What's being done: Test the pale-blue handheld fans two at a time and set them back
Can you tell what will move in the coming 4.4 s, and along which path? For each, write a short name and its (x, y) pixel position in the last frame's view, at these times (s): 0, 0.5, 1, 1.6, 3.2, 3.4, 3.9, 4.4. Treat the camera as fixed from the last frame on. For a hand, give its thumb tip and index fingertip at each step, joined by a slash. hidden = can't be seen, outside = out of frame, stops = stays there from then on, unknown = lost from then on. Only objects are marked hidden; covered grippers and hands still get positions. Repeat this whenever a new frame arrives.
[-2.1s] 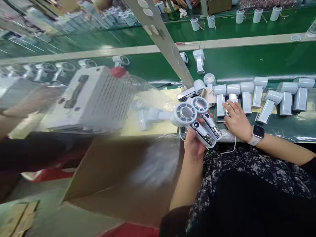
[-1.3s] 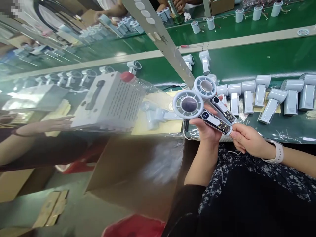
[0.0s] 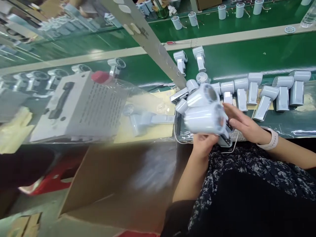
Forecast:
pale-blue handheld fan: (207, 124) (207, 124) (210, 121) (204, 123) (211, 118) (222, 125) (217, 123) (212, 125)
pale-blue handheld fan: (206, 100) (233, 107) (232, 108) (233, 112) (267, 126) (248, 111) (246, 118) (243, 115)
left hand: (215, 135)/(213, 120) (224, 134)/(216, 120) (225, 138)/(217, 119) (215, 132)/(212, 122) (218, 124)/(212, 119) (219, 131)/(220, 124) (224, 136)/(219, 126) (214, 132)/(217, 125)
right hand: (228, 121)/(219, 113) (234, 122)/(229, 111) (232, 123)/(229, 112) (234, 122)/(231, 117) (248, 138)/(244, 128) (251, 120)/(237, 119) (247, 127)/(237, 125) (248, 110)/(237, 119)

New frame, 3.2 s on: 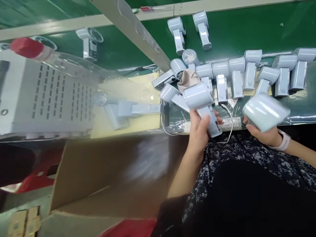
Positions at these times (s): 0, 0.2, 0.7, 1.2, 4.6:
pale-blue handheld fan: (203, 107) (215, 115) (210, 113) (204, 115) hidden
pale-blue handheld fan: (264, 115) (244, 99) (243, 107) (239, 104) hidden
left hand: (211, 114)/(205, 109) (212, 122)/(214, 114) (218, 127)/(212, 116) (206, 123)/(210, 115) (224, 122)/(222, 127)
right hand: (244, 128)/(240, 117) (248, 109)/(232, 108) (243, 116)/(232, 114) (244, 98)/(233, 108) unknown

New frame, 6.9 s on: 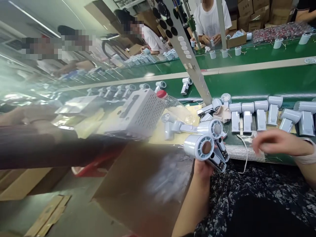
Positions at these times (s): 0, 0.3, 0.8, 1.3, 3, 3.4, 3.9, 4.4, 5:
pale-blue handheld fan: (205, 151) (205, 145) (210, 138) (210, 135) (196, 118) (228, 122) (226, 122) (245, 100) (224, 131)
pale-blue handheld fan: (215, 136) (216, 129) (221, 123) (221, 121) (255, 111) (265, 117) (260, 115) (272, 108) (261, 115)
white charging cable: (246, 153) (252, 165) (238, 167) (247, 171) (256, 146) stops
left hand: (198, 159)/(217, 146) (188, 156)/(213, 142) (195, 141)/(219, 140) (197, 140)/(221, 138) (202, 126)/(200, 124) (246, 140)/(239, 122) (241, 141)/(236, 117) (259, 117)/(256, 102) (234, 143)/(230, 131)
right hand: (243, 143)/(241, 131) (239, 147)/(238, 148) (235, 158)/(241, 164) (235, 155)/(241, 163) (256, 133)/(248, 127) (263, 136)/(254, 124) (261, 133)/(255, 126) (272, 124)/(265, 120) (265, 123)/(256, 129)

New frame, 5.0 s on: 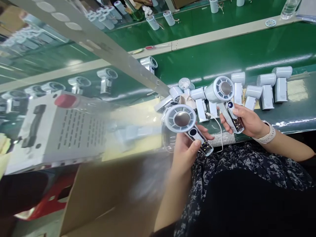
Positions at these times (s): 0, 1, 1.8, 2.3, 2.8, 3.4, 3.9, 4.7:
pale-blue handheld fan: (188, 128) (188, 123) (194, 123) (195, 122) (198, 121) (201, 126) (195, 126) (203, 110)
pale-blue handheld fan: (226, 100) (224, 103) (228, 102) (227, 100) (273, 142) (227, 116) (223, 111) (233, 98)
left hand: (201, 139)/(198, 125) (187, 130)/(191, 121) (193, 131)/(195, 120) (194, 131)/(195, 120) (196, 130)/(196, 123) (198, 138)/(200, 125) (204, 134)/(209, 124) (202, 130)/(202, 114)
right hand: (230, 109)/(225, 115) (231, 116)/(225, 121) (236, 114)/(227, 112) (234, 115)/(227, 113) (241, 147)/(238, 127) (233, 122)/(221, 121) (227, 108)/(220, 111) (237, 94)/(228, 84)

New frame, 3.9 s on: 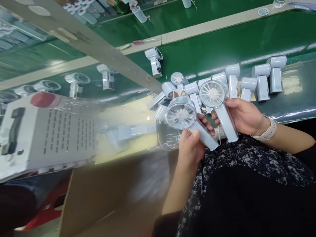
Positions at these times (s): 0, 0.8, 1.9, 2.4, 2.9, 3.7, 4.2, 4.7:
pale-blue handheld fan: (190, 122) (197, 104) hidden (182, 121) (216, 118) (238, 105) hidden hidden
pale-blue handheld fan: (218, 105) (227, 91) hidden (247, 94) hidden hidden hidden hidden
pale-blue handheld fan: (162, 114) (162, 114) (162, 114) (162, 114) (162, 114) (162, 114) (173, 118) (180, 146)
pale-blue handheld fan: (155, 61) (155, 61) (155, 61) (155, 61) (155, 61) (155, 61) (155, 61) (164, 87)
left hand: (199, 129)/(204, 119) (196, 125)/(196, 109) unknown
right hand: (222, 102)/(215, 105) (231, 86)/(221, 77) unknown

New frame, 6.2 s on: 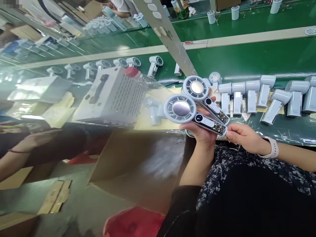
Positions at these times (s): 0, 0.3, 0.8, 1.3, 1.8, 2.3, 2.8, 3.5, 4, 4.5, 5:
pale-blue handheld fan: (193, 115) (187, 116) (196, 121) (206, 114) (217, 108) (222, 108) (217, 116) (219, 113) (222, 113) (229, 113) (228, 113)
pale-blue handheld fan: (204, 98) (204, 101) (207, 102) (234, 102) (244, 102) (242, 103) (242, 111) (246, 105) (247, 104) (252, 111) (252, 111)
white charging cable: (237, 146) (238, 151) (237, 146) (243, 139) stops
left hand: (174, 121)/(207, 116) (169, 116)/(204, 118) (177, 126)/(210, 122) unknown
right hand: (223, 132)/(230, 141) (228, 136)/(233, 144) (230, 127)/(233, 137) (235, 130)/(227, 106) (244, 120)/(239, 113) (241, 120)/(238, 117) (244, 120)/(240, 119) (247, 116)/(242, 118) (251, 112)/(240, 112) (255, 113)/(242, 117) (258, 115)/(241, 114)

